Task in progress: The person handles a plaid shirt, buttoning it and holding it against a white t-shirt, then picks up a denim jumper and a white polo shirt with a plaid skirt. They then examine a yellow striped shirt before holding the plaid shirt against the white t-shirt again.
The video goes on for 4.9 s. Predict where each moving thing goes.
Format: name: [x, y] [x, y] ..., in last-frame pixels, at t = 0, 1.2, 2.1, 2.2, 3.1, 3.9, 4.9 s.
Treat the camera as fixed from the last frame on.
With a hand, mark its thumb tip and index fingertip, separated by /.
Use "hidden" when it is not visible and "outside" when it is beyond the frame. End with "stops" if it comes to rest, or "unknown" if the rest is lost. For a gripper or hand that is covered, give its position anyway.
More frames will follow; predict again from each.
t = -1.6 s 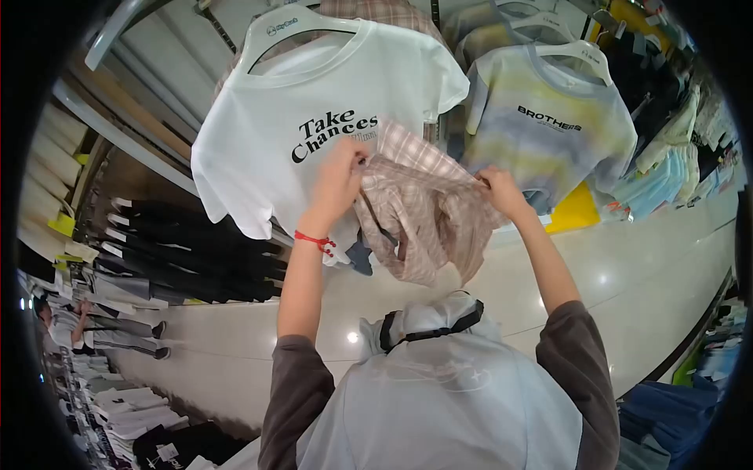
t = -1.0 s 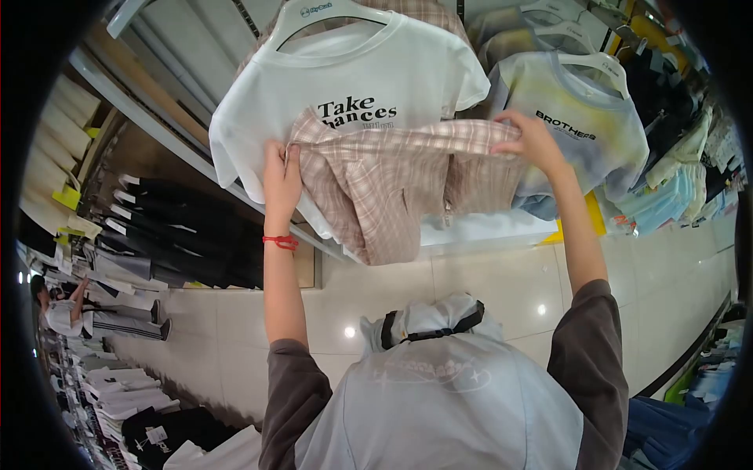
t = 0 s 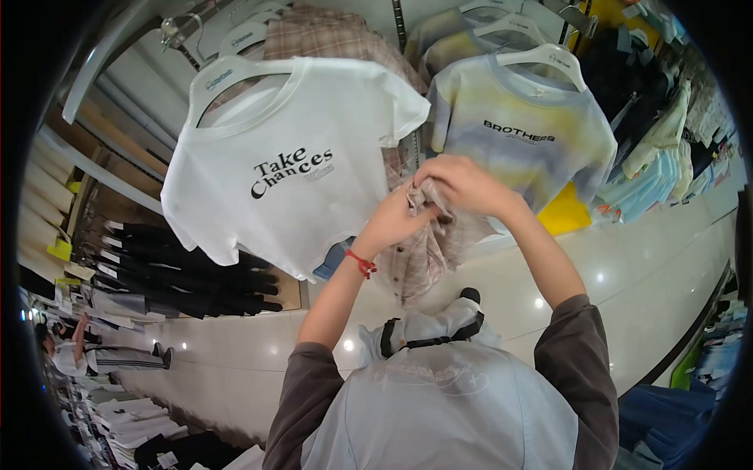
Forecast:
pink plaid short-sleeved shirt: [426, 241] [492, 62] [481, 61] [492, 54] [521, 83] [606, 104] [477, 99]
left hand: [423, 202]/[422, 182] [499, 42]/[493, 39] [483, 31]/[465, 32] [458, 24]/[443, 23] [500, 120]/[501, 103] [502, 109]/[497, 88] [496, 110]/[488, 91]
right hand: [436, 191]/[420, 181] [554, 42]/[531, 38] [566, 54]/[556, 48] [585, 61]/[578, 56] [639, 123]/[641, 125] [660, 148]/[657, 143] [621, 190]/[622, 179]

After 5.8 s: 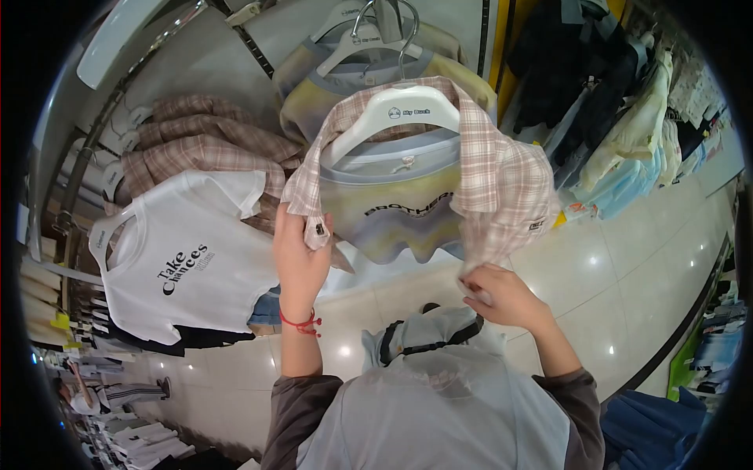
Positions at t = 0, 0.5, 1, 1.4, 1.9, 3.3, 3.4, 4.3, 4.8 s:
pink plaid short-sleeved shirt: [488, 182] [444, 194] [413, 204] [417, 190] [402, 193] [416, 232] [419, 232] [428, 223] [433, 218]
left hand: [329, 219]/[315, 203] [322, 220]/[308, 204] [389, 209]/[372, 196] [410, 215]/[399, 202] [311, 188]/[289, 171] [405, 179]/[401, 169] [404, 176]/[402, 159] [416, 179]/[414, 171] [424, 180]/[424, 174]
right hand: [469, 302]/[470, 288] [466, 186]/[492, 148] [450, 174]/[444, 165] [450, 186]/[465, 162] [504, 163]/[511, 145] [429, 191]/[432, 178] [425, 185]/[430, 172] [435, 182]/[440, 172] [441, 184]/[447, 176]

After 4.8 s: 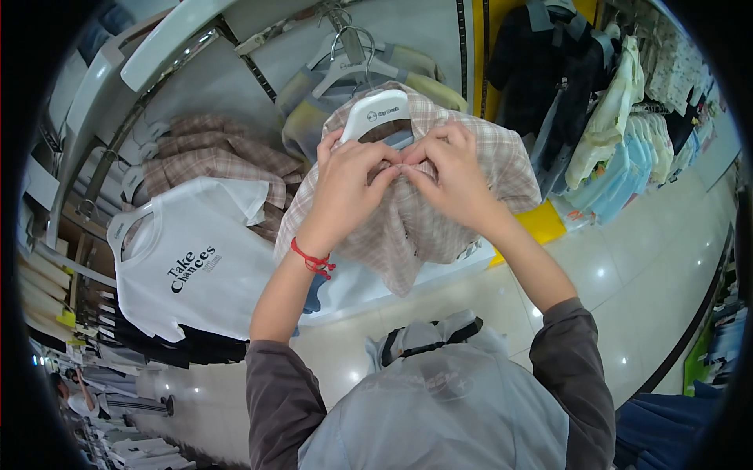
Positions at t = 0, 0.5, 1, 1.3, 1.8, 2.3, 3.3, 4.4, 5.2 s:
pink plaid short-sleeved shirt: [404, 202] [411, 208] [402, 204] [404, 201] [413, 190] [407, 189] [396, 194] [407, 208] [406, 219]
left hand: [393, 170]/[393, 165] [397, 173]/[378, 168] [394, 180]/[378, 178] [397, 174]/[386, 172] [404, 170]/[405, 162] [402, 172]/[400, 166] [395, 208]/[386, 201] [367, 260]/[359, 266] [392, 331]/[404, 323]
right hand: [409, 174]/[414, 166] [414, 174]/[420, 166] [415, 173]/[423, 161] [418, 167]/[430, 152] [424, 172]/[436, 157] [423, 169]/[442, 156] [435, 176]/[444, 163] [428, 299]/[423, 288] [433, 329]/[427, 322]

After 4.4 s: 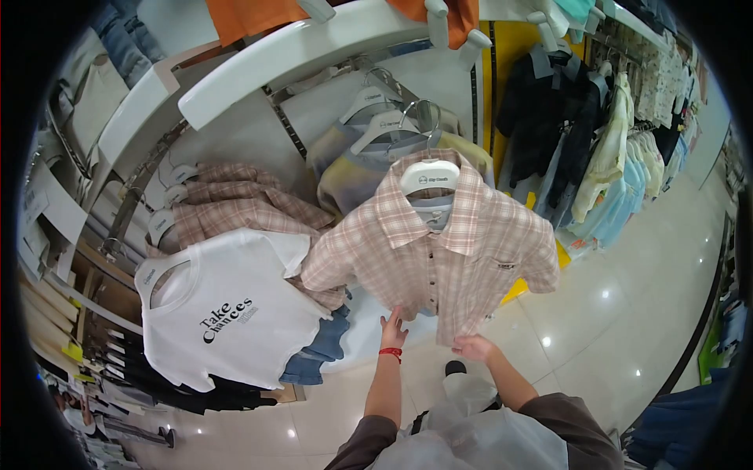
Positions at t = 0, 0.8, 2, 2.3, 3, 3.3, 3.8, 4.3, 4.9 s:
pink plaid short-sleeved shirt: [432, 256] [436, 264] [439, 267] [434, 266] [428, 274] [428, 278] [428, 278] [430, 281] [429, 271]
left hand: [397, 307]/[385, 314] [427, 372]/[438, 364] [452, 399]/[451, 401] [445, 398]/[432, 391] [440, 396]/[438, 394] [443, 400]/[438, 396] [445, 402]/[442, 398] [435, 405]/[432, 402] [407, 388]/[422, 377]
right hand: [458, 340]/[451, 330] [466, 366]/[459, 360] [459, 383]/[459, 378] [450, 386]/[446, 382] [452, 400]/[447, 389] [449, 402]/[444, 391] [455, 397]/[449, 393] [454, 399]/[450, 399] [434, 417]/[425, 409]

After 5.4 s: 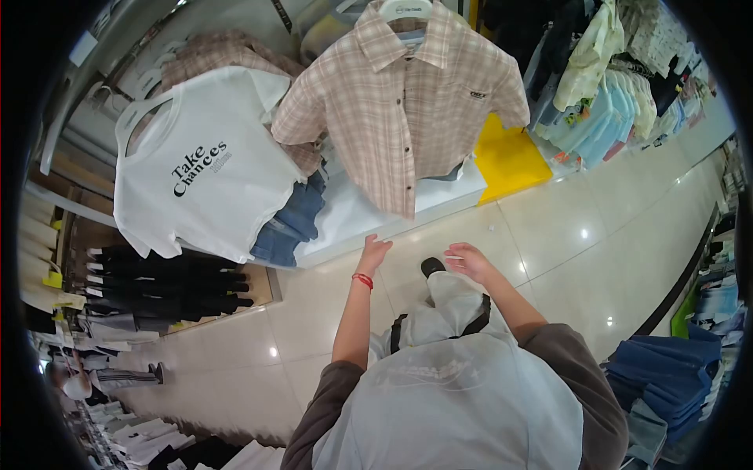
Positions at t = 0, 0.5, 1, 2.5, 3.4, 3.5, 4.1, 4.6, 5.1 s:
pink plaid short-sleeved shirt: [406, 108] [405, 95] [409, 98] [426, 67] [437, 57] [442, 56] [448, 60] [450, 52] [434, 53]
left hand: [392, 241]/[378, 236] [414, 137]/[418, 119] [361, 155]/[360, 151] [427, 61]/[420, 60] [425, 51]/[420, 48] [427, 48]/[421, 46] [424, 58]/[418, 50] [427, 63]/[421, 54] [432, 70]/[426, 59]
right hand: [453, 249]/[450, 247] [432, 158]/[425, 146] [432, 152]/[434, 149] [433, 69]/[433, 56] [428, 58]/[436, 47] [430, 56]/[438, 45] [441, 54]/[440, 50] [441, 59]/[442, 55] [438, 65]/[439, 64]

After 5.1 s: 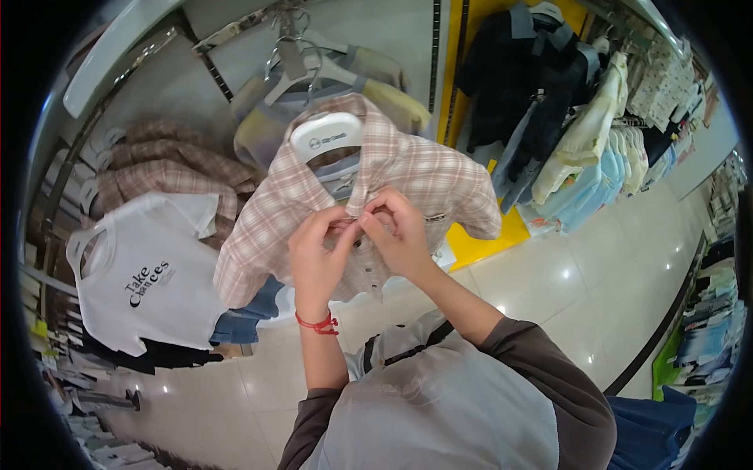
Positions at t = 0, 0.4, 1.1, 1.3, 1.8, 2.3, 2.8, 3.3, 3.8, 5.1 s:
pink plaid short-sleeved shirt: [356, 206] [327, 221] [304, 226] [312, 218] [265, 196] [289, 199] [297, 193] [381, 204] [473, 209] hidden
left hand: [356, 224]/[348, 210] [345, 232]/[340, 215] [306, 234]/[303, 219] [263, 225]/[253, 220] [213, 213]/[207, 181] [244, 179]/[245, 177] [246, 194]/[235, 183] [399, 260]/[387, 239] [542, 226]/[537, 194] [600, 175]/[588, 164]
right hand: [364, 218]/[366, 215] [355, 229]/[360, 222] [368, 216]/[366, 204] [401, 208]/[403, 204] [422, 189]/[432, 179] [397, 152]/[405, 141] [417, 177]/[436, 155] [449, 254]/[469, 231] [529, 277]/[530, 268] [629, 200]/[629, 195]

